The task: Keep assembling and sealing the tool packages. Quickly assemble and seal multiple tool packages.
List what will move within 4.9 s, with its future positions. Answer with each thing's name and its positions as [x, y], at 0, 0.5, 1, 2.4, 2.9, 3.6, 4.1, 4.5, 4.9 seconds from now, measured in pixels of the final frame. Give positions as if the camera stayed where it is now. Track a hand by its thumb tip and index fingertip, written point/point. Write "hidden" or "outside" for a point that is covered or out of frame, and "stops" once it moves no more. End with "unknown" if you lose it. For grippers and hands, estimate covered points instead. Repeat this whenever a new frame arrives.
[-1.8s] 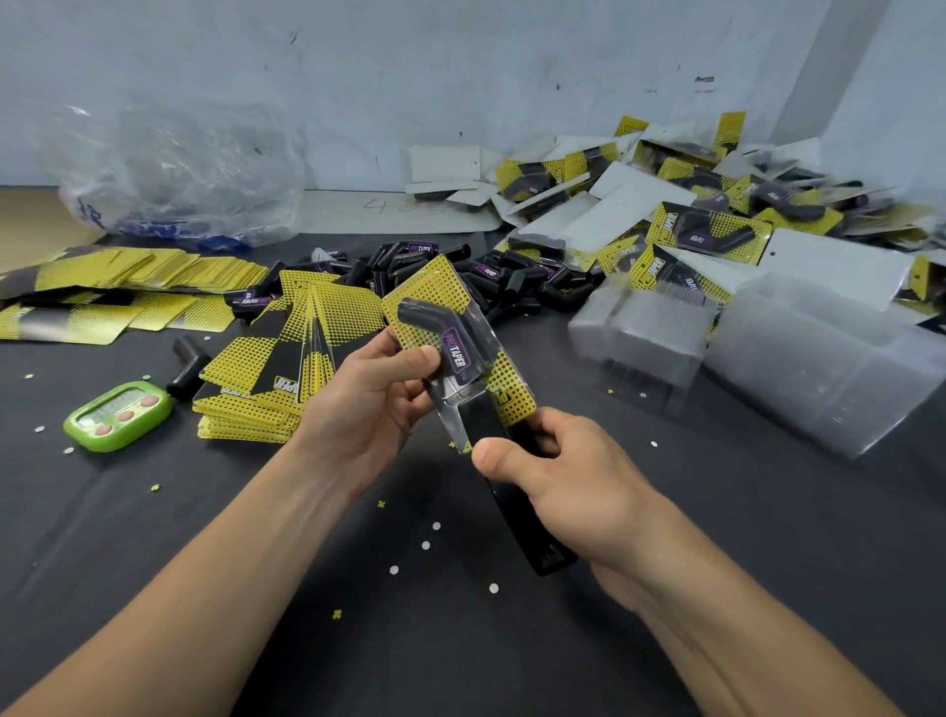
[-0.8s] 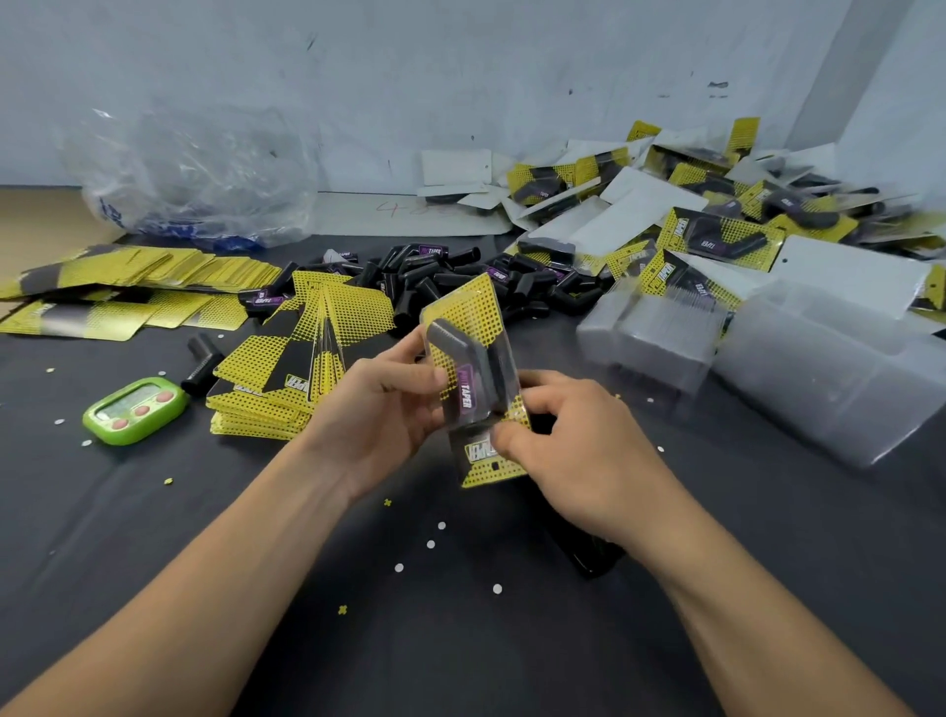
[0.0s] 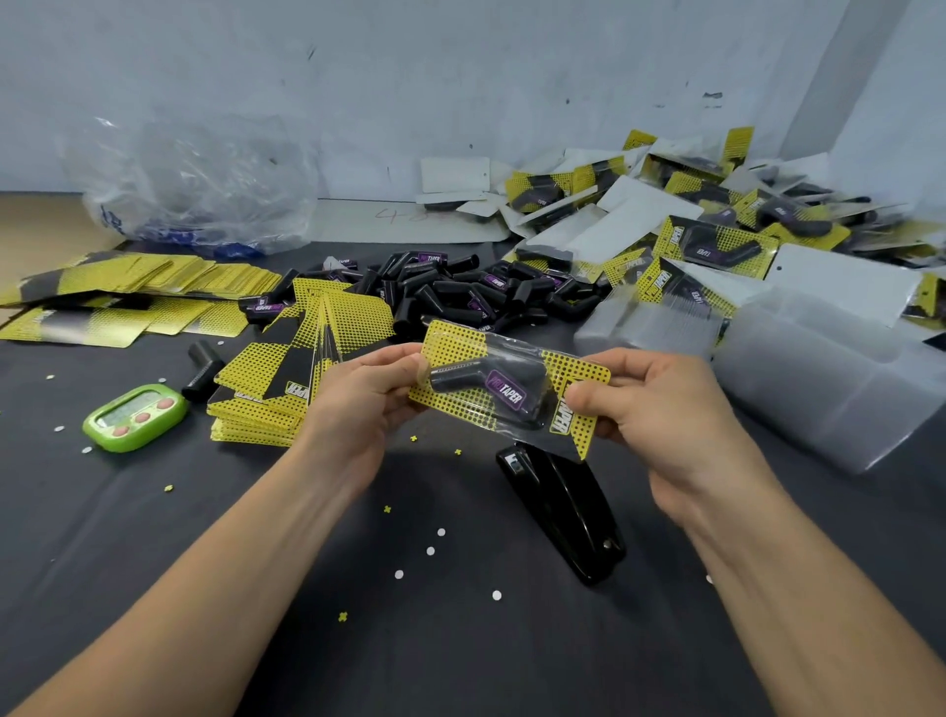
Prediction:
yellow blister package with black tool: [506, 390] [512, 394] [512, 407] [517, 355] [510, 343] [832, 238] [930, 314] stops
left hand: [425, 364]/[429, 354] [430, 363]/[442, 341] [434, 355]/[462, 355] [452, 342]/[452, 308] [439, 332]/[470, 342] [424, 363]/[425, 326] [425, 383]/[405, 336] [439, 394]/[431, 344] [435, 392]/[431, 348]
right hand: [561, 400]/[565, 373] [575, 399]/[564, 396] [574, 384]/[560, 392] [580, 346]/[566, 342] [555, 375]/[545, 371] [564, 331]/[556, 320] [605, 364]/[594, 321] [571, 358]/[593, 327] [606, 370]/[600, 325]

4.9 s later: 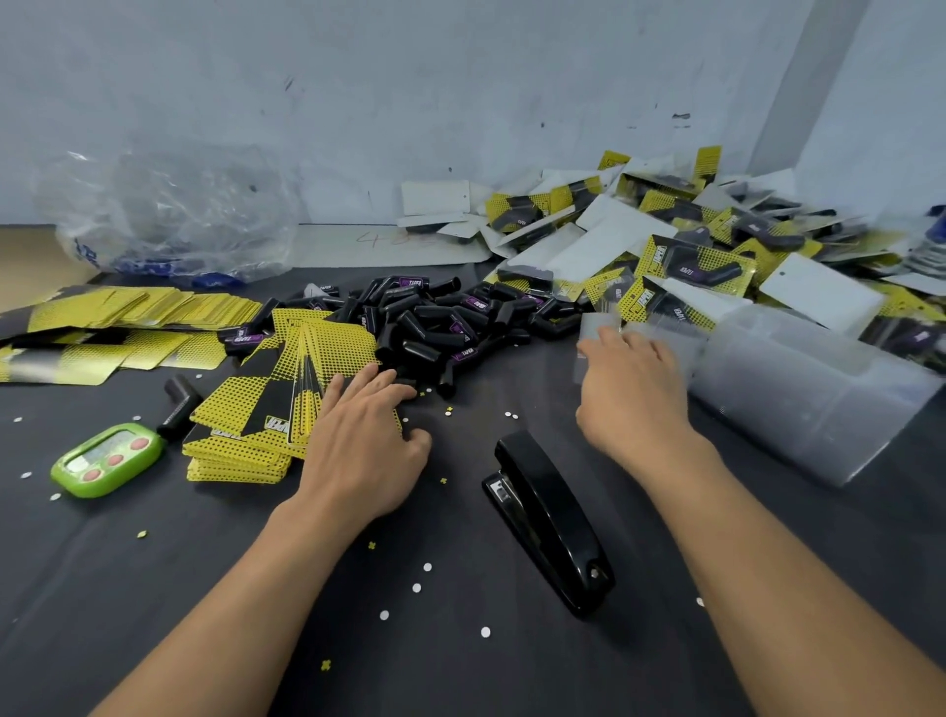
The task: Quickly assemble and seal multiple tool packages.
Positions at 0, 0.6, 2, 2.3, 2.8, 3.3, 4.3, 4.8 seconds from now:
clear plastic blister shell: hidden [576, 381] [453, 442] [452, 435] [439, 449] [466, 435] [473, 444] [473, 443]
small stack of clear blister shells: [596, 343] [592, 346] [561, 359] [549, 352] stops
black angled tool with purple label: hidden hidden hidden hidden hidden hidden [489, 382] [524, 368]
left hand: [419, 419]/[414, 374] [428, 422]/[431, 380] [419, 418]/[409, 443] [396, 386]/[398, 382] [386, 416]/[367, 355] [472, 455]/[462, 392] [433, 413]/[428, 384] [406, 426]/[435, 403]
right hand: [589, 390]/[581, 345] [576, 339]/[574, 357] [580, 410]/[565, 399] [553, 376]/[516, 337] [481, 408]/[506, 439] [467, 358]/[463, 370] [519, 355]/[507, 357] [556, 357]/[548, 342]

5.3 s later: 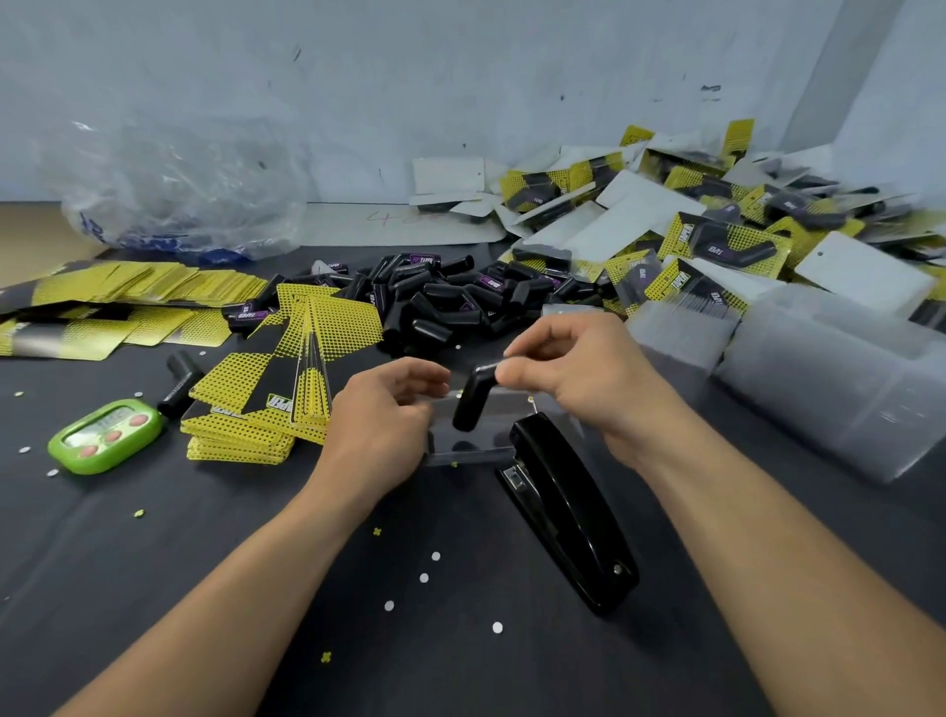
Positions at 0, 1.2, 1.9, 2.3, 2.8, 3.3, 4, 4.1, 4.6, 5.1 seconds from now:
clear plastic blister shell: [485, 429] [477, 428] [476, 425] [483, 430] [486, 418] [486, 418] [507, 416] [507, 412] [488, 409] [494, 414]
black angled tool with purple label: [477, 392] [498, 398] [491, 432] [486, 425] [480, 423] [480, 423] [479, 426] [480, 425] [470, 422] [471, 425]
yellow backing card with white reverse: hidden hidden hidden hidden [339, 344] [374, 347] [655, 311] [632, 349] [662, 415] [650, 412]
left hand: [418, 409]/[453, 380] [419, 404]/[456, 382] [421, 429]/[461, 367] [464, 378]/[467, 353] [360, 414]/[376, 337] [359, 341]/[372, 357] [492, 462]/[482, 348] [495, 447]/[478, 342] [426, 445]/[468, 362] [428, 448]/[473, 365]
right hand: [491, 374]/[504, 366] [495, 356]/[466, 362] [503, 397]/[488, 405] [537, 395]/[487, 417] [556, 373]/[513, 384] [553, 367]/[515, 375] [713, 306]/[708, 303] [695, 339]/[684, 336] [722, 405]/[697, 399] [709, 403]/[692, 400]

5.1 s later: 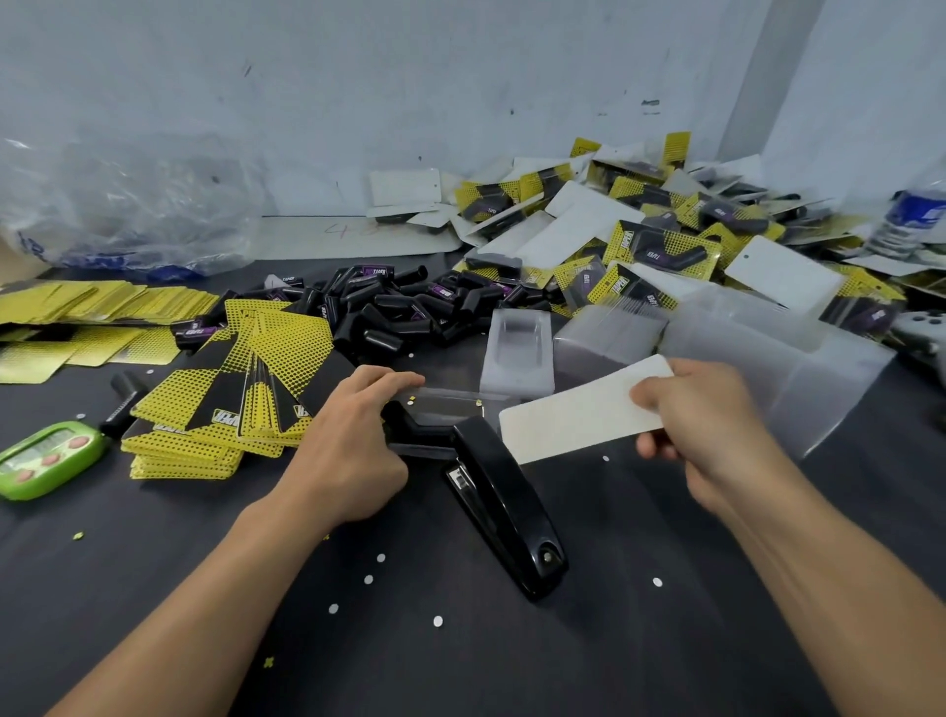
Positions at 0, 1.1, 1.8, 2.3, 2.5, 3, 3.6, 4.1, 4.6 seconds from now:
clear plastic blister shell: [440, 418] [434, 408] [440, 404] [442, 406] [445, 405] [438, 398] [429, 399] [433, 408] [431, 408]
black angled tool with purple label: [418, 430] [439, 420] [449, 418] [446, 419] [446, 418] [418, 427] [418, 428] [415, 439] [417, 442]
yellow backing card with white reverse: [587, 409] [582, 417] [576, 422] [569, 425] [566, 425] [549, 433] [532, 432] stops
left hand: [379, 455]/[421, 372] [382, 437]/[434, 426] [443, 445]/[457, 439] [429, 446]/[458, 447] [428, 443]/[461, 448] [428, 434]/[452, 435] [447, 449]/[445, 439] [449, 460]/[459, 447] [447, 455]/[460, 446]
right hand: [640, 398]/[623, 396] [644, 419]/[612, 412] [632, 432]/[605, 424] [628, 432]/[596, 422] [623, 437]/[596, 426] [574, 446]/[564, 436] [564, 452]/[553, 432] [563, 450]/[544, 424] [561, 453]/[540, 435]

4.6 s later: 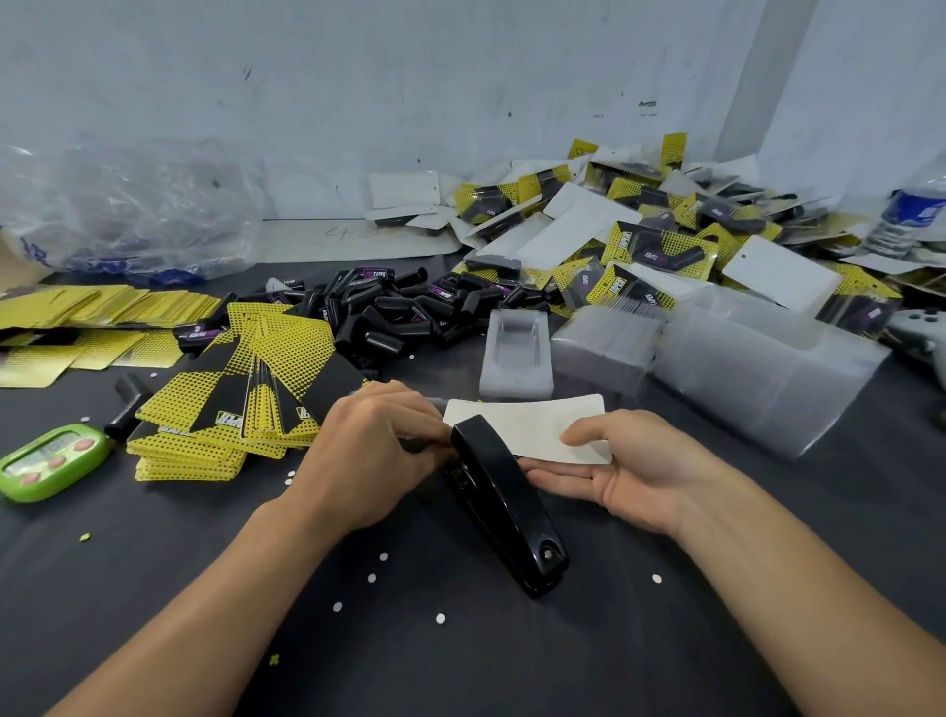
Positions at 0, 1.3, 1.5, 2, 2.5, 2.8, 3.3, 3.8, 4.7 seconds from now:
clear plastic blister shell: [432, 408] [395, 404] [400, 398] [428, 407] [419, 408] [424, 381] [414, 358] [408, 362] [468, 365]
black angled tool with purple label: [418, 442] [410, 426] [413, 434] [430, 410] [396, 406] [392, 378] [382, 361] [387, 365] hidden
yellow backing card with white reverse: [528, 429] [561, 409] [558, 429] [551, 434] [544, 405] [546, 383] [544, 349] [531, 357] [472, 364]
left hand: [448, 454]/[461, 446] [405, 438]/[438, 435] [429, 448]/[446, 445] [451, 442]/[468, 372] [400, 438]/[437, 357] [390, 412]/[425, 329] [377, 397]/[411, 311] [390, 407]/[413, 309] [404, 336]/[395, 295]
right hand: [561, 452]/[540, 434] [596, 425]/[579, 404] [587, 442]/[571, 425] [588, 444]/[571, 447] [585, 415]/[564, 407] [585, 393]/[564, 375] [579, 353]/[565, 345] [563, 358]/[551, 348] [501, 374]/[510, 358]

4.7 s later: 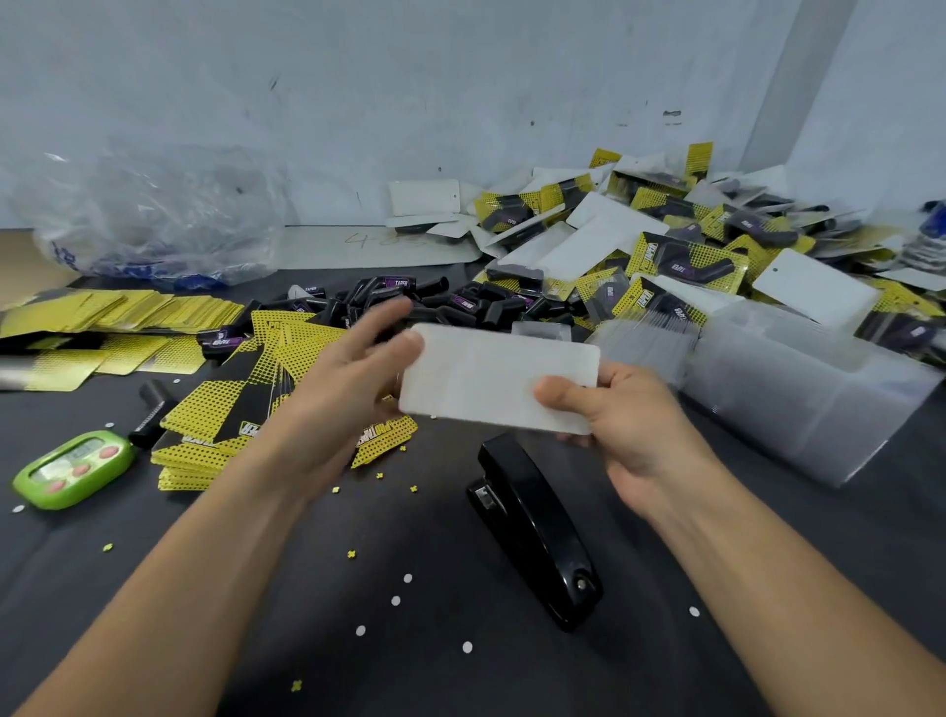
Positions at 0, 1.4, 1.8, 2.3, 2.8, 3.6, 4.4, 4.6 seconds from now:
black stapler: [535, 529] [544, 544] [468, 522] [508, 478] [498, 484] [554, 498] [547, 508] [547, 508]
clear plastic blister shell: [495, 380] [409, 368] [416, 354] [413, 350] [424, 352] [404, 341] [443, 354] [440, 354]
black angled tool with purple label: hidden [409, 355] [413, 347] [410, 342] [420, 340] [400, 331] [438, 334] [432, 343]
yellow backing card with white reverse: [500, 378] [411, 364] [417, 350] [413, 345] [426, 348] [413, 343] [443, 343] [440, 347]
left hand: [432, 349]/[422, 306] [383, 378]/[359, 350] [388, 374]/[370, 337] [388, 372]/[378, 333] [398, 374]/[388, 332] [388, 366]/[380, 334] [410, 343]/[416, 328] [407, 326]/[435, 329]
right hand: [530, 389]/[539, 373] [479, 443]/[533, 475] [428, 565]/[460, 446] [473, 529]/[481, 426] [471, 544]/[465, 448] [518, 483]/[520, 478] [477, 411]/[487, 437] [477, 421]/[490, 439]

